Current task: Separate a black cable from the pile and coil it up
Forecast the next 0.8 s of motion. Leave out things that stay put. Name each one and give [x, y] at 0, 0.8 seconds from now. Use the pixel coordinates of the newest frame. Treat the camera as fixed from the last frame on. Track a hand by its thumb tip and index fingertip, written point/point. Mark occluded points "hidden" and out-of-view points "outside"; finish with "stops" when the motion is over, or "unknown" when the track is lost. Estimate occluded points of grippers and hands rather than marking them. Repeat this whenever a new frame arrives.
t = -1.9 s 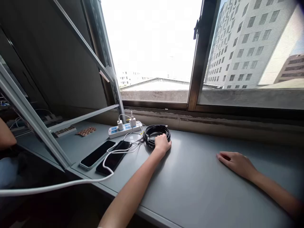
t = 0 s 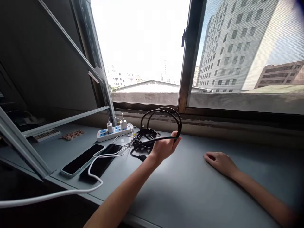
black HDMI cable: [159, 130] [127, 105]
left hand: [179, 139]/[175, 135] [155, 91]/[157, 105]

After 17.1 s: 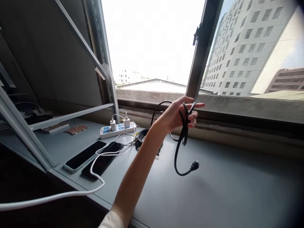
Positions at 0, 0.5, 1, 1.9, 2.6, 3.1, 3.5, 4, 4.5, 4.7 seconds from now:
black HDMI cable: [183, 132] [191, 135] [191, 135] [183, 128] [186, 126] [192, 108] [216, 112] [223, 128] [216, 121] [221, 114]
left hand: [196, 100]/[206, 106] [204, 107]/[213, 114] [203, 106]/[213, 114] [192, 98]/[198, 108] [198, 100]/[207, 102] [193, 100]/[199, 102] [178, 91]/[176, 98] [199, 88]/[206, 103] [173, 83]/[177, 97] [169, 85]/[174, 94]

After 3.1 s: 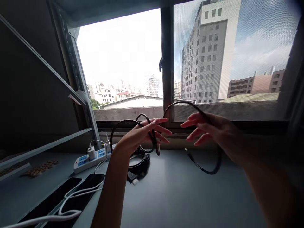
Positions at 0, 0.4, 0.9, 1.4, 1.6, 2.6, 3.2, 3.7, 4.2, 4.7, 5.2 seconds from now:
black HDMI cable: [162, 127] [180, 128] [189, 141] [181, 137] [183, 130] [194, 160] [183, 135] [207, 132] [188, 125] [177, 122] [203, 125]
left hand: [161, 120]/[169, 120] [149, 113]/[150, 118] [162, 111]/[171, 121] [140, 109]/[146, 120] [137, 112]/[142, 119] [186, 141]/[179, 120] [163, 114]/[157, 134] [183, 133]/[185, 142] [166, 118]/[172, 135] [158, 115]/[156, 132] [193, 140]/[198, 158]
right hand: [194, 125]/[187, 122] [224, 109]/[219, 98] [184, 128]/[179, 117] [183, 122]/[180, 123] [187, 121]/[185, 116] [193, 130]/[186, 123] [185, 118]/[187, 124] [214, 123]/[215, 141] [190, 127]/[195, 139] [183, 123]/[191, 138] [204, 118]/[212, 138]

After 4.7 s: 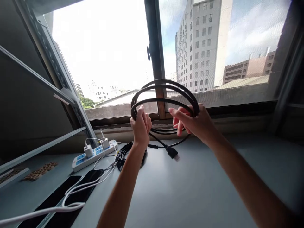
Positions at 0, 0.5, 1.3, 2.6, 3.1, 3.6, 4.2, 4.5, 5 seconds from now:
black HDMI cable: [164, 111] [189, 111] [171, 104] [187, 116] [178, 117] [178, 118] [175, 119] [173, 121] [168, 116]
left hand: [146, 107]/[145, 124] [183, 127]/[188, 144] [146, 102]/[151, 112] [151, 104]/[162, 121] [150, 102]/[161, 114] [154, 105]/[152, 119] [153, 104]/[159, 111] [150, 103]/[158, 107] [161, 106]/[160, 105]
right hand: [169, 111]/[178, 126] [185, 103]/[194, 122] [180, 98]/[183, 92] [190, 96]/[193, 83] unknown

